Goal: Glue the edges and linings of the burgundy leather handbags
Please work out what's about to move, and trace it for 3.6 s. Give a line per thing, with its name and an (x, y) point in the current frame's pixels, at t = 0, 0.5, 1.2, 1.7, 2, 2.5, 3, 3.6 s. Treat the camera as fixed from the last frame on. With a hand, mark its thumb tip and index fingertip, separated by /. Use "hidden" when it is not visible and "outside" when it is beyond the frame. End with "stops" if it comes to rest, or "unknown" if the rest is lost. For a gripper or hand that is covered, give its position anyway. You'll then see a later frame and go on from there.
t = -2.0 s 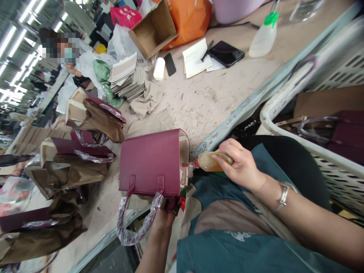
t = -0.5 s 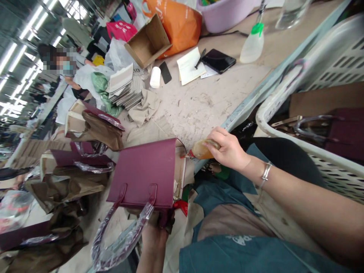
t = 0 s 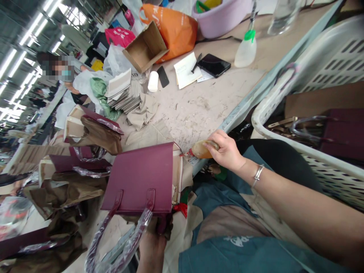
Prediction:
amber glue bottle with red nozzle: (203, 149) (201, 151) (200, 168) (198, 173) (197, 173) (205, 159) (199, 156) (194, 155)
right hand: (206, 146)/(207, 147) (204, 147)/(206, 148) (200, 158)/(204, 159) (198, 168)/(202, 169) (199, 169)/(201, 170) (208, 151)/(210, 151) (202, 151)/(203, 152) (202, 155)/(196, 158)

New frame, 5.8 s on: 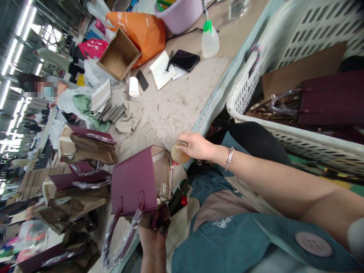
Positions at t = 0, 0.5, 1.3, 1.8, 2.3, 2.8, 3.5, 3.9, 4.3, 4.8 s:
amber glue bottle with red nozzle: (179, 153) (179, 146) (184, 146) (185, 151) (183, 150) (180, 151) (176, 151) (180, 152) (182, 152) (180, 156)
right hand: (178, 147)/(180, 147) (180, 142)/(182, 144) (181, 144)/(185, 137) (183, 145)/(186, 143) (182, 144)/(186, 144) (179, 147)/(183, 147) (183, 147)/(180, 150) (180, 147)/(183, 149) (183, 148)/(185, 148) (182, 152)/(181, 151)

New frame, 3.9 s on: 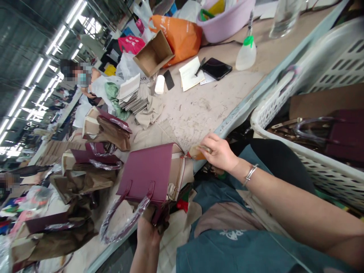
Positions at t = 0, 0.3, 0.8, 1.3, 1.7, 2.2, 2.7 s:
burgundy leather handbag: (150, 174) (150, 175) (149, 175) (146, 164) (143, 154) stops
amber glue bottle with red nozzle: (198, 153) (200, 154) (197, 157) (193, 163) stops
right hand: (200, 149)/(201, 152) (202, 150)/(204, 151) (200, 154)/(200, 153) (198, 160)/(195, 160) (200, 161)/(194, 163) stops

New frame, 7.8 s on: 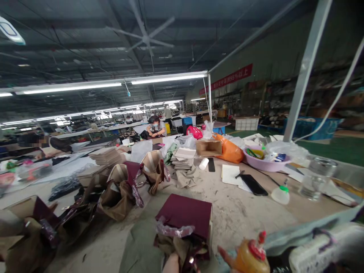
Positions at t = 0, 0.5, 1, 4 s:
amber glue bottle with red nozzle: hidden outside outside (264, 263)

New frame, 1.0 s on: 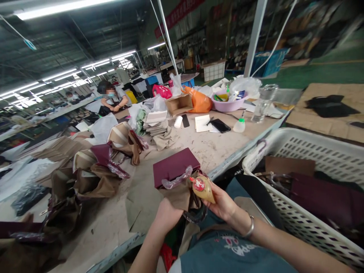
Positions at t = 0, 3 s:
amber glue bottle with red nozzle: (203, 189) (225, 173)
right hand: (205, 180)/(199, 179) (230, 164)/(221, 165)

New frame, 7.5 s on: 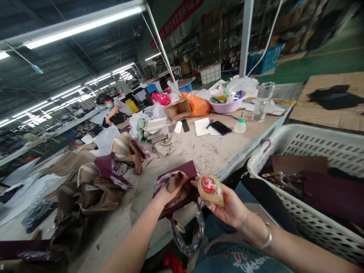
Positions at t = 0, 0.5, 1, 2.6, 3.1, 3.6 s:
burgundy leather handbag: (177, 190) (168, 188) (158, 186) (159, 174) (158, 176) (157, 178)
amber glue bottle with red nozzle: (210, 190) (214, 185) (222, 176) (188, 144) (191, 147) (196, 152)
right hand: (209, 182)/(200, 179) (213, 177)/(202, 178) (231, 168)/(227, 165) (190, 141)/(192, 142) (192, 144)/(195, 143) (198, 150)/(200, 148)

